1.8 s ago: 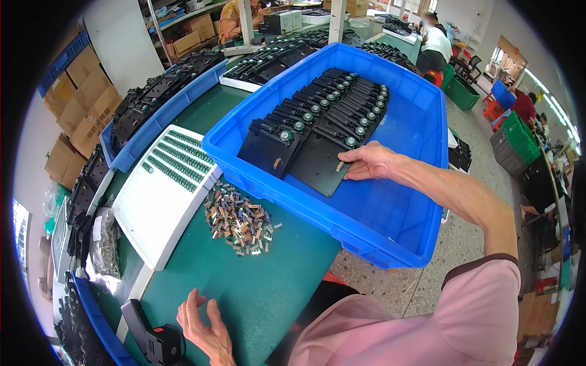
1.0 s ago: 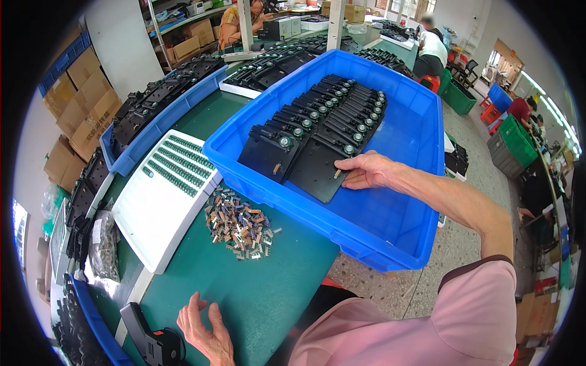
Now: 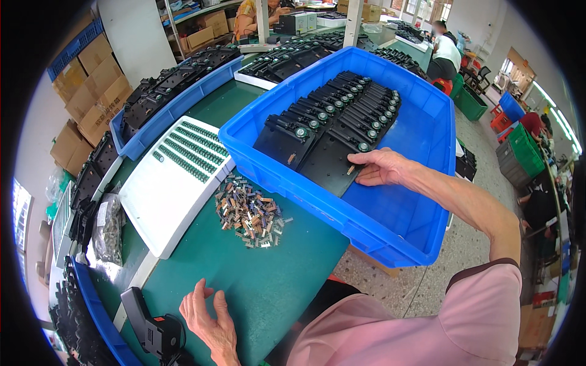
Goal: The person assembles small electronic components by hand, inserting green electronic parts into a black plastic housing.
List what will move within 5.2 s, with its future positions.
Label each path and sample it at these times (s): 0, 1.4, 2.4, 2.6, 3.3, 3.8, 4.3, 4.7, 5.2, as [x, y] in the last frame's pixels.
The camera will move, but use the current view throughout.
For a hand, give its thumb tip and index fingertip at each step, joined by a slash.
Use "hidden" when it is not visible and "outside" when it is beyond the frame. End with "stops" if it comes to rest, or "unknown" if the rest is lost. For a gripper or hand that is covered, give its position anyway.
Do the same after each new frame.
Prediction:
right hand: [348, 157]/[351, 164] [353, 155]/[355, 156] [351, 155]/[355, 154] [352, 155]/[356, 155] [354, 152]/[358, 154] [386, 105]/[388, 115] [375, 98]/[374, 106] [367, 103]/[381, 102] [293, 192]/[271, 148]

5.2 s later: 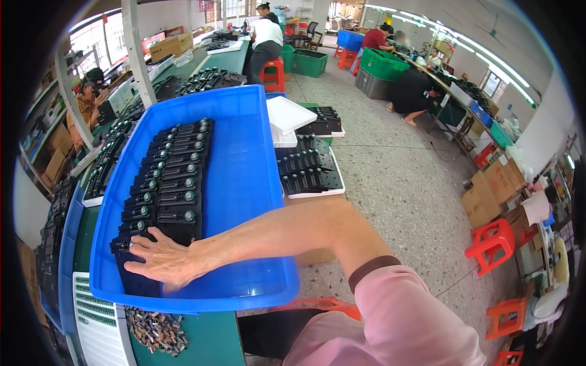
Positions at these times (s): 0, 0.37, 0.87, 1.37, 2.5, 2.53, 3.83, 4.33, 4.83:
right hand: [172, 289]/[130, 269] [172, 290]/[131, 274] [170, 285]/[130, 270] [162, 283]/[126, 267] [159, 284]/[125, 268] [158, 284]/[125, 268] [150, 278]/[121, 264] [161, 262]/[125, 257] [137, 352]/[117, 355]

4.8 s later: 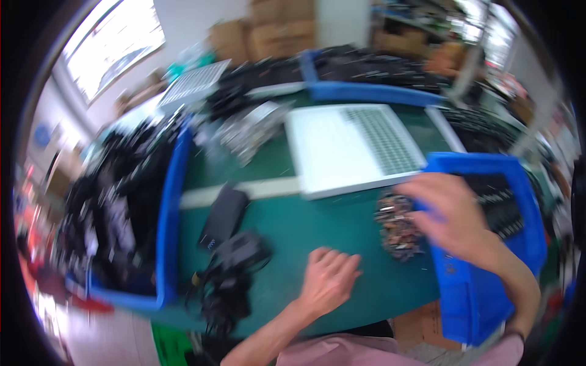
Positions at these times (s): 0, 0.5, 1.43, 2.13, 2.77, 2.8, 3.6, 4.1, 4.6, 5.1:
stack of black plastic housings: [229, 99] [229, 99] [221, 106] [220, 107] [218, 107] [219, 106] [209, 158] [210, 163] [206, 166] [216, 160]
left hand: [354, 275]/[357, 259] [349, 276]/[350, 262] [368, 282]/[368, 264] [370, 292]/[371, 281] [370, 289]/[370, 279] [370, 289]/[370, 279] [366, 284]/[368, 261] stops
right hand: [415, 219]/[404, 192] [318, 250]/[324, 239] [234, 116]/[225, 86] [232, 104]/[220, 92] [237, 104]/[218, 90] [237, 104]/[218, 90] [229, 157]/[206, 150] [245, 173]/[208, 155] [221, 160]/[211, 157] [228, 127]/[224, 120]

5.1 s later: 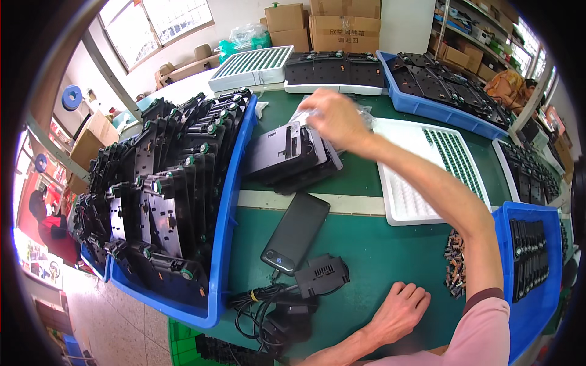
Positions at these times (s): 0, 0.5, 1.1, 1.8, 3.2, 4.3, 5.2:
black plastic housing: hidden [342, 97] [347, 91] [475, 254] [480, 254] [480, 253] [427, 294]
left hand: [415, 313]/[425, 294] [417, 313]/[425, 294] [404, 313]/[412, 297] [405, 293]/[396, 278] [389, 283]/[385, 267] [411, 295]/[401, 282] [390, 268]/[381, 253]
right hand: [309, 120]/[304, 111] [359, 104]/[353, 99] [365, 106]/[367, 99] [482, 253]/[484, 246] [485, 252]/[487, 247] [486, 249]/[489, 244] [459, 307]/[461, 300]

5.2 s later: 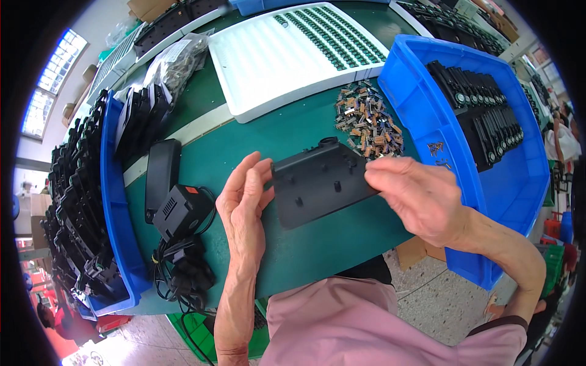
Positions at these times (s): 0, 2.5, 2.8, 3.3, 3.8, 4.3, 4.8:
black plastic housing: [320, 183] [318, 197] [295, 195] stops
small round green electronic part: hidden hidden [270, 63] [287, 154] [294, 154] stops
left hand: [253, 168]/[254, 155] [295, 168]/[285, 164] [270, 182]/[265, 162] stops
right hand: [383, 189]/[375, 176] outside [269, 66]/[259, 64] [291, 157]/[285, 148] [295, 157]/[301, 151] [300, 155]/[302, 147] [301, 146]/[296, 138]

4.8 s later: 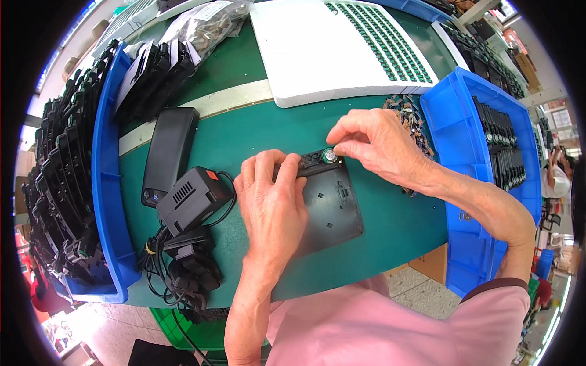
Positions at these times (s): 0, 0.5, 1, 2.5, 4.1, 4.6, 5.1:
small metal clip: hidden hidden hidden [372, 174] [360, 185] [359, 183] hidden
right hand: [340, 150]/[335, 141] [341, 151]/[333, 147] [342, 149]/[336, 138] [378, 185]/[373, 176] [371, 192]/[359, 182] [367, 191]/[356, 178] [366, 204]/[355, 194]

